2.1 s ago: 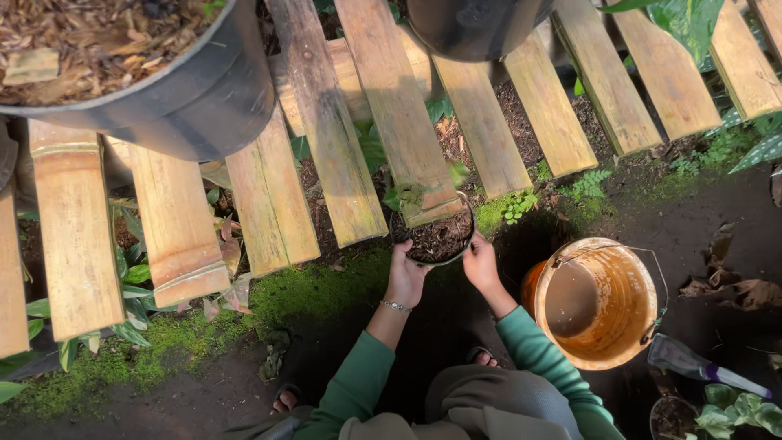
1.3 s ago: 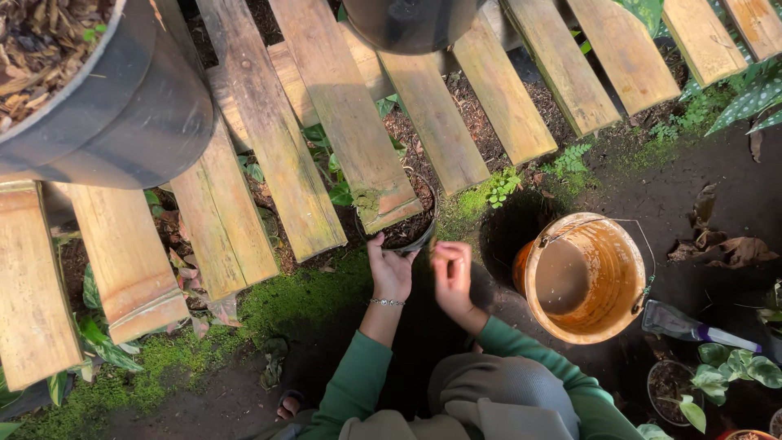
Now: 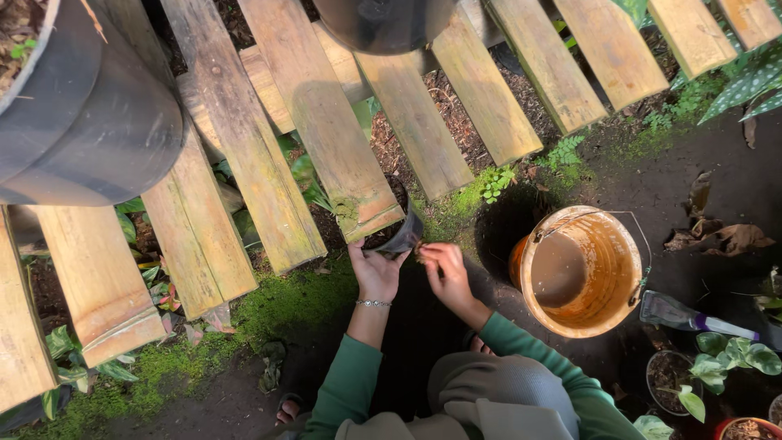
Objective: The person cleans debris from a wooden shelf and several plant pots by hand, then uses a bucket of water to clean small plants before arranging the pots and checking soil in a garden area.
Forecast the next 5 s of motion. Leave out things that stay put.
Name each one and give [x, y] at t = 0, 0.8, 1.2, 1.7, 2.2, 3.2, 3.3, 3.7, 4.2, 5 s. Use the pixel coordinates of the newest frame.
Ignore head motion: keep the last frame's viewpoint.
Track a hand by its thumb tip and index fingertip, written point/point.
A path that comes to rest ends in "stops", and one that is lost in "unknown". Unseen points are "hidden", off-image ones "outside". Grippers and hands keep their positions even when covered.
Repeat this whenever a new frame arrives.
small black pot with leafy green plant: [393, 225] [405, 222] [406, 222] [409, 221] [408, 224] [406, 225] [400, 219] [415, 227] [427, 226] [424, 232]
small yellow-brown sponge: [422, 252] [425, 241] [429, 235] [442, 222] [434, 245] [423, 254] [420, 257] [437, 268] [456, 260] [470, 238]
left hand: [359, 237]/[381, 223] [378, 240]/[391, 226] [378, 240]/[390, 228] [381, 239]/[390, 227] [378, 236]/[395, 228] [373, 240]/[390, 226] [366, 238]/[378, 224] [401, 241]/[367, 226] [397, 238]/[375, 225] [394, 245]/[401, 230]
right hand: [423, 260]/[420, 252] [429, 247]/[430, 240] [434, 244]/[435, 238] [447, 225]/[447, 217] [433, 247]/[443, 245] [435, 255]/[440, 255] [426, 271]/[424, 264] [432, 257]/[427, 224] [454, 252]/[445, 218] [458, 234]/[443, 211]

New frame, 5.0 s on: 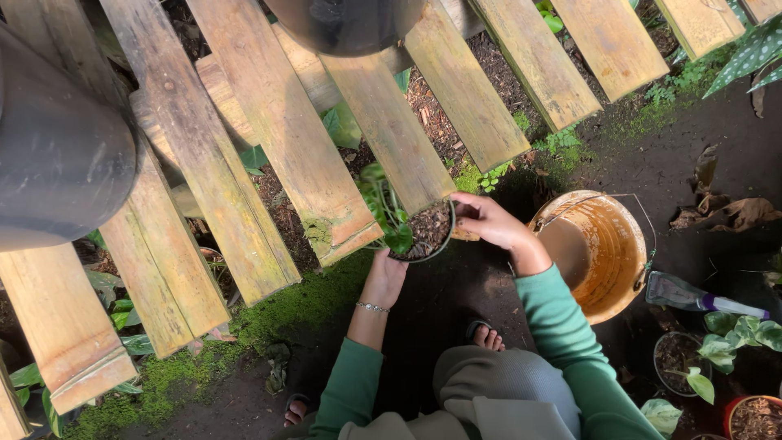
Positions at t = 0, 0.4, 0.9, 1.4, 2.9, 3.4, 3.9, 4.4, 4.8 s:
small black pot with leafy green plant: [419, 229] [393, 217] [395, 214] [394, 210] [396, 220] [393, 215] [421, 237] [433, 233] [425, 234]
small yellow-brown sponge: [466, 232] [406, 250] [412, 250] [417, 245] [433, 227] [430, 250] [452, 247] [488, 229] [476, 222]
left hand: [389, 243]/[397, 226] [372, 241]/[410, 232] [375, 246]/[388, 229] [372, 241]/[387, 228] [382, 247]/[396, 235] [389, 244]/[365, 246] [417, 253]/[389, 237] [382, 229]/[403, 226] [382, 235]/[399, 231]
right hand: [453, 228]/[436, 206] [407, 254]/[412, 249] [417, 252]/[417, 248] [420, 249]/[419, 242] [432, 227]/[434, 220] [433, 224]/[426, 209] [450, 219]/[444, 204] [474, 211]/[463, 207] [458, 205]/[448, 198]

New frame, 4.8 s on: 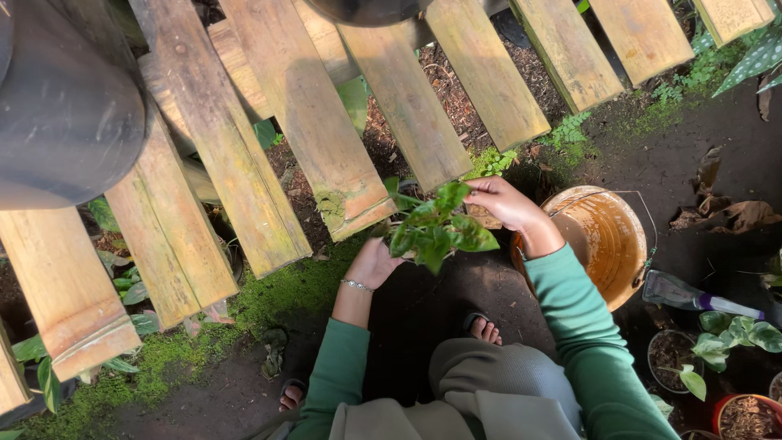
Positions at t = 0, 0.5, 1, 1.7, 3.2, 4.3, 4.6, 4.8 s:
small black pot with leafy green plant: [430, 225] [396, 212] [396, 212] [368, 213] [380, 217] [396, 217] [415, 221] [412, 220]
small yellow-brown sponge: [483, 215] [442, 215] [432, 215] [549, 228] [401, 232] hidden hidden hidden
left hand: [387, 225]/[404, 221] [355, 221]/[378, 207] [349, 227]/[374, 213] [334, 222]/[354, 207] [359, 222]/[382, 211] [379, 227]/[395, 220] [383, 229]/[402, 222] [391, 230]/[406, 220]
right hand: [465, 197]/[455, 190] [438, 219]/[446, 209] [431, 228]/[437, 224] [542, 234]/[555, 218] [400, 239]/[402, 227] [434, 214]/[436, 201] [444, 191]/[442, 178] [445, 198]/[440, 196]

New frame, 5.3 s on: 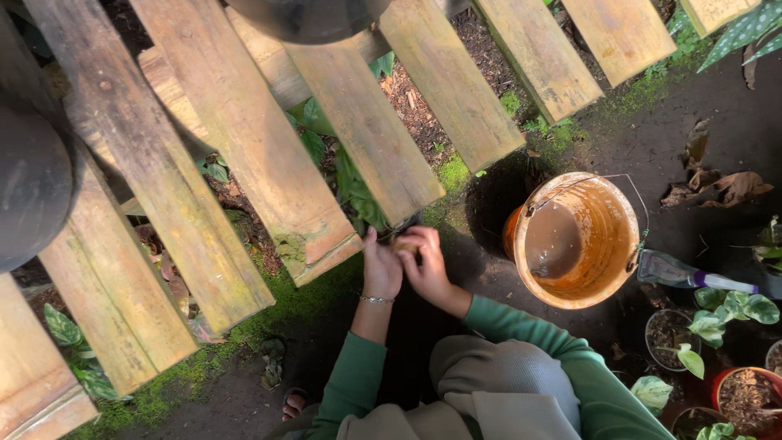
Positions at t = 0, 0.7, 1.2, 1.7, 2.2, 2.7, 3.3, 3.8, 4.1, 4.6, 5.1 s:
small black pot with leafy green plant: [376, 215] [380, 210] [377, 214] [391, 217] [397, 210] [458, 206] [425, 234] [403, 224] stops
small yellow-brown sponge: [403, 247] [429, 222] [413, 223] [421, 239] [438, 235] [500, 217] [481, 214] [466, 211] hidden hidden hidden
left hand: [370, 229]/[388, 215] [356, 237]/[375, 219] [357, 235]/[376, 220] [385, 239]/[363, 233] [412, 243]/[366, 226] [401, 235]/[395, 217] [386, 227]/[373, 212] [372, 227]/[383, 216] stops
right hand: [400, 251]/[403, 239] [422, 220]/[428, 211] [415, 223]/[421, 215] [426, 219]/[417, 226] [440, 211]/[436, 210] [502, 191]/[495, 191] [470, 230]/[465, 209] [475, 199]/[457, 183] [431, 229]/[433, 210] [435, 217]/[433, 198] [435, 225]/[433, 200]

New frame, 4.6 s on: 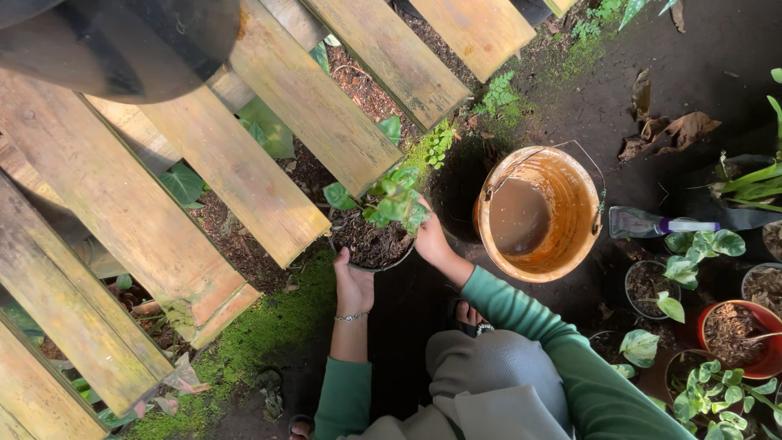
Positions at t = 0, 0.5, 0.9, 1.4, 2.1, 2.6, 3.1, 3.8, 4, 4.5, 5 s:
small black pot with leafy green plant: [371, 235] [372, 238] [356, 229] [349, 233] [343, 230] [353, 236] [359, 234] [366, 234] [350, 228] [320, 231] [313, 230]
small yellow-brown sponge: hidden hidden [397, 211] [404, 215] [397, 241] [401, 227] [414, 228] [416, 233] [406, 254] [534, 186] [513, 224]
left hand: [344, 247]/[356, 230] [340, 247]/[356, 231] [329, 251]/[340, 229] [316, 253]/[326, 231] [313, 254]/[329, 228] [321, 253]/[336, 232] [330, 250]/[340, 230] [340, 251]/[349, 231] [328, 251]/[338, 230] [303, 256]/[317, 238] [286, 260]/[306, 241]
right hand: [407, 219]/[400, 201] [410, 226]/[402, 203] [398, 216]/[395, 205] [403, 221]/[401, 206] [392, 245]/[392, 232] [400, 236]/[401, 227] [406, 230]/[408, 218] [411, 236]/[411, 225] [404, 258]/[402, 247] [549, 179]/[551, 171] [503, 227]/[506, 200]

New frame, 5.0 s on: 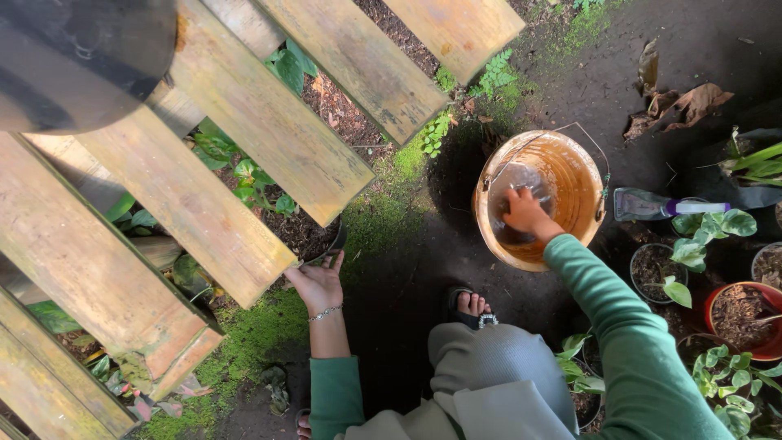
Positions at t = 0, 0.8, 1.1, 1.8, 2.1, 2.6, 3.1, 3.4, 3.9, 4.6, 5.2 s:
small black pot with leafy green plant: [307, 229] [307, 230] [307, 230] [315, 226] [326, 218] [338, 225] [335, 221] [358, 225] [386, 215] [320, 220] hidden
small yellow-brown sponge: [513, 210] hidden hidden hidden [522, 179] [370, 243] [377, 251] [420, 241] [436, 229] [354, 219] hidden
left hand: [280, 261]/[301, 239] [290, 255]/[306, 242] [292, 256]/[306, 243] [291, 257]/[307, 241] [299, 255]/[316, 240] [313, 252]/[333, 234] [314, 254]/[312, 233] [337, 244]/[318, 234] [361, 241]/[339, 223] [317, 279]/[308, 280] [308, 365]/[308, 367]
right hand: [503, 214]/[506, 186] [503, 177]/[509, 201] [503, 176]/[511, 198] [505, 194]/[510, 201] [526, 163]/[513, 172] [365, 248]/[365, 237] [379, 257]/[371, 242] [410, 210]/[394, 203] [429, 205]/[420, 203] [342, 202]/[343, 206] [314, 221]/[311, 222]

